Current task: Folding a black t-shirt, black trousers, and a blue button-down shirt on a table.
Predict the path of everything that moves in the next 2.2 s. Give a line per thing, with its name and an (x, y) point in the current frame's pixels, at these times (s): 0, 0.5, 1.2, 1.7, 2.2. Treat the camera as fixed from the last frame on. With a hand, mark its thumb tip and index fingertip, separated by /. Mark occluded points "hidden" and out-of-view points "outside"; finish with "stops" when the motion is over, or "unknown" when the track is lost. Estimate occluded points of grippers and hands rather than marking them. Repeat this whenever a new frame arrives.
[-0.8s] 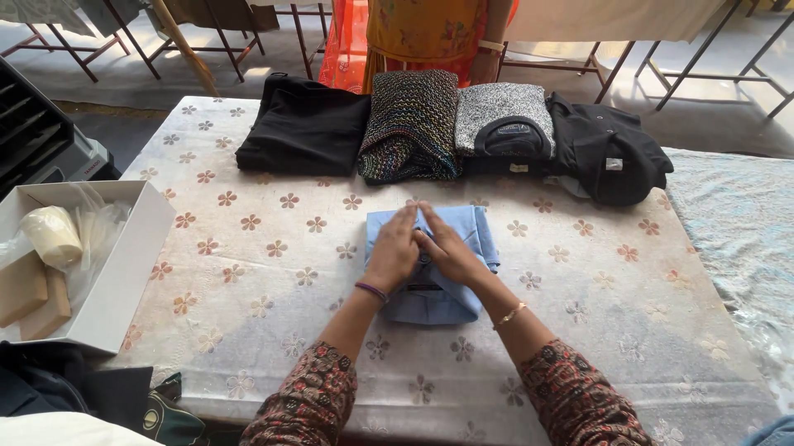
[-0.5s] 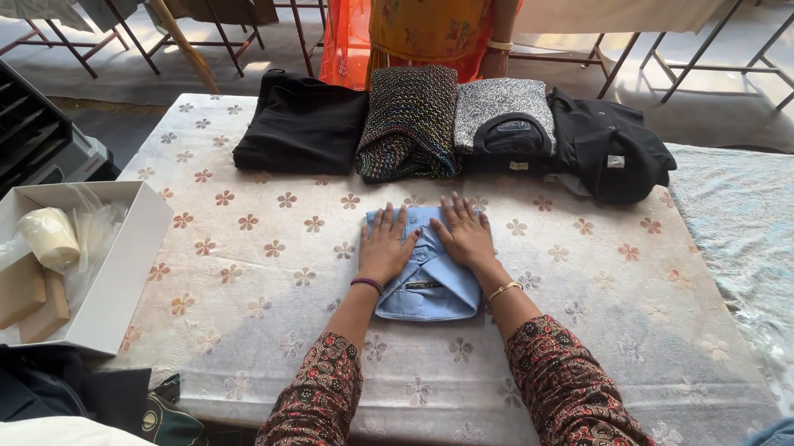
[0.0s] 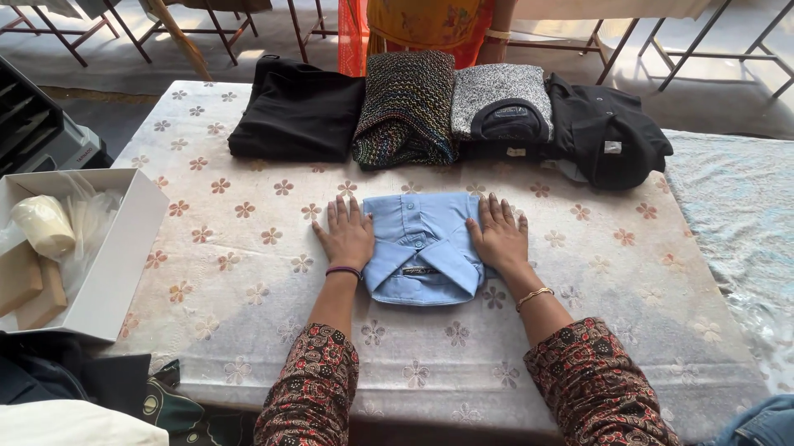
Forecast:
light blue button-down shirt: (422, 248) (425, 248) (424, 231) (436, 265) (457, 259)
left hand: (368, 216)/(351, 197) (425, 317)/(437, 245) (398, 203)/(407, 196) (337, 225)/(342, 229) (396, 240)/(373, 229)
right hand: (469, 220)/(483, 196) (485, 220)/(488, 210) (484, 244)/(485, 240) (539, 211)/(534, 207) (502, 243)/(512, 238)

